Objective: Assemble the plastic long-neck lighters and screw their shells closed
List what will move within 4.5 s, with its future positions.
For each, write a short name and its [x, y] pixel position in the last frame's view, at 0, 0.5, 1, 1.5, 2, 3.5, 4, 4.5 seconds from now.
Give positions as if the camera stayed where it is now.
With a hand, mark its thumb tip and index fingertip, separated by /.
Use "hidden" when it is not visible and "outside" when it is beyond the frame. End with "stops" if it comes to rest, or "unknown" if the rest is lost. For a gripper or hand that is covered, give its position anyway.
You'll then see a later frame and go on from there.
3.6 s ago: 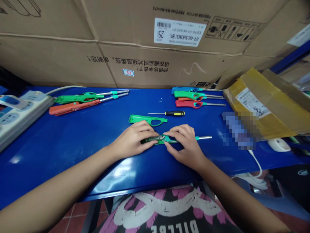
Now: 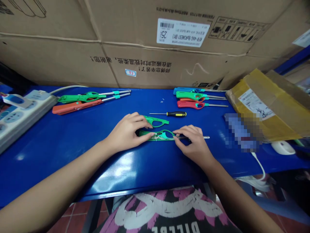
green long-neck lighter body: [169, 136] [169, 136] [170, 136] [170, 138] [170, 140] [171, 137] [162, 132] [165, 125]
green lighter shell half: [150, 120] [151, 120] [151, 122] [161, 128] [160, 132] [162, 137] [156, 131] [160, 124]
left hand: [154, 134]/[153, 130] [151, 132]/[154, 130] [143, 121]/[140, 119] [145, 127]/[148, 126] [152, 141]/[158, 127] [154, 141]/[156, 132] [154, 136]/[157, 131] [152, 131]/[157, 124]
right hand: [175, 136]/[173, 135] [176, 136]/[173, 134] [182, 131]/[178, 127] [179, 133]/[176, 132] [181, 136]/[180, 135] [175, 142]/[174, 136] [160, 134]/[160, 131] [168, 127]/[166, 123]

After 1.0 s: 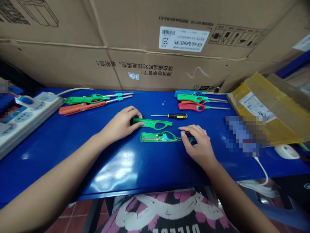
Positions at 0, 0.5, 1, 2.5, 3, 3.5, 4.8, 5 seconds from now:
green long-neck lighter body: [170, 137] [171, 140] [171, 141] [171, 139] [163, 133] [167, 126] [170, 130] [170, 129]
green lighter shell half: [152, 124] [162, 129] [161, 133] [163, 138] [158, 132] [161, 126] [163, 130] [163, 128]
left hand: [145, 123]/[142, 120] [147, 128]/[149, 128] [153, 142]/[159, 128] [155, 143]/[157, 134] [155, 138]/[159, 132] [153, 133]/[158, 125] [157, 135]/[161, 128] [156, 132]/[159, 126]
right hand: [182, 133]/[178, 129] [179, 135]/[177, 134] [181, 138]/[181, 136] [176, 144]/[175, 137] [161, 135]/[161, 132] [169, 129]/[167, 124] [168, 132]/[163, 129] [169, 132]/[165, 126]

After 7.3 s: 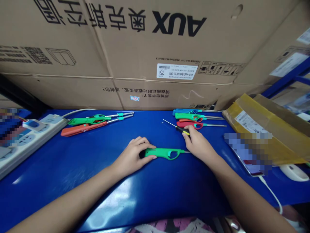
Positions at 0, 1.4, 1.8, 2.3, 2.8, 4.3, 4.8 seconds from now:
black and yellow screwdriver: [180, 129] [182, 133] [178, 138] [177, 138] [177, 142] [178, 139] [176, 142]
tiny silver screw: [162, 123] [154, 134] [150, 141] [150, 142] [151, 147] [154, 150] [154, 151]
left hand: [156, 157]/[157, 149] [154, 149]/[152, 131] [151, 145]/[151, 144] [150, 144]/[151, 145] [149, 149]/[152, 151] [154, 153]/[155, 153] [154, 154]/[156, 154]
right hand: [184, 134]/[183, 131] [189, 131]/[186, 130] [182, 135]/[179, 134] [182, 136]/[180, 136] [181, 142]/[180, 140] [187, 131]/[184, 132] [184, 136]/[181, 135]

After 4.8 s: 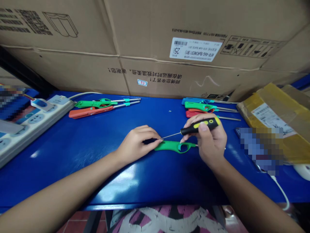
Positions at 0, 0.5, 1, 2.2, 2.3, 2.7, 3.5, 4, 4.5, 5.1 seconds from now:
green long-neck lighter body: [183, 148] [183, 148] [184, 148] [182, 151] [182, 151] [186, 150] [189, 149] [191, 150] stops
green lighter shell half: [173, 146] [173, 146] [174, 146] [176, 151] [177, 151] [178, 150] [179, 149] stops
black and yellow screwdriver: [189, 130] [185, 134] [187, 134] [182, 144] [181, 144] [187, 140] [194, 136] [199, 134] [195, 135] [195, 135]
tiny silver screw: [162, 138] [162, 141] [161, 143] [162, 152] [163, 151] [164, 147] [168, 144] [168, 142] [163, 139] [160, 135]
left hand: [162, 141]/[163, 142] [162, 143]/[163, 144] [162, 152]/[165, 144] [169, 158]/[169, 147] [169, 158]/[169, 147] [170, 157]/[170, 144] [166, 149]/[171, 142] [163, 142]/[169, 142] [162, 138]/[163, 139] [161, 135]/[159, 136]
right hand: [199, 124]/[195, 123] [193, 132]/[190, 129] [195, 130]/[193, 127] [180, 146]/[182, 139] [180, 147]/[182, 140] [189, 140]/[189, 134] [204, 129]/[201, 127] [209, 125]/[206, 125] [203, 125]/[202, 125] [202, 125]/[201, 126]

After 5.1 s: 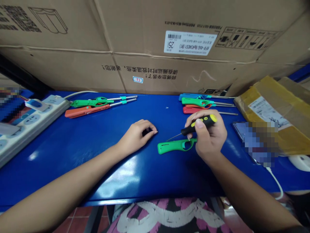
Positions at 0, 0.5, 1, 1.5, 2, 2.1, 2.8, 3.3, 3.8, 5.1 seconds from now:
black and yellow screwdriver: [189, 129] [188, 127] [184, 129] [182, 133] [181, 135] [181, 135] [180, 132] [196, 126] [188, 136] [181, 140]
tiny silver screw: [157, 132] [161, 128] [159, 133] [160, 131] [159, 129] [159, 129] [157, 126] [161, 130] [162, 143] [160, 147]
left hand: [157, 132]/[157, 133] [159, 130]/[161, 127] [155, 130]/[157, 125] [154, 130]/[154, 125] [151, 130]/[154, 122] [151, 129]/[154, 122] [150, 127]/[153, 121] [155, 127]/[157, 121] [163, 154]/[169, 141] [163, 155]/[169, 144]
right hand: [196, 120]/[195, 121] [197, 118]/[197, 117] [194, 127]/[194, 123] [188, 137]/[191, 129] [182, 142]/[188, 132] [182, 142]/[189, 131] [182, 140]/[188, 128] [207, 123]/[209, 118] [193, 133]/[194, 128] [182, 142]/[186, 135]

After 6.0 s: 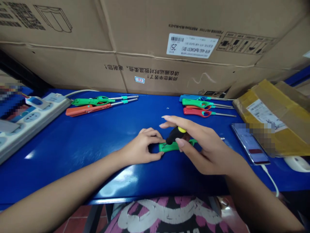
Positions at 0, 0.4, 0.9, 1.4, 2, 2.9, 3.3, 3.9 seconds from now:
green long-neck lighter body: [183, 145] [177, 147] [175, 146] [189, 143] [188, 142] [186, 144] [187, 142] [188, 142]
green lighter shell half: [174, 146] [172, 147] [172, 146] [175, 146] [174, 146] [167, 146] [173, 145] [180, 143]
right hand: [177, 143]/[163, 120] [170, 140]/[157, 124] [170, 139]/[160, 115] [171, 139]/[164, 112] [173, 140]/[160, 122] [165, 152]/[164, 131] [172, 142]/[167, 119] [169, 145]/[171, 126]

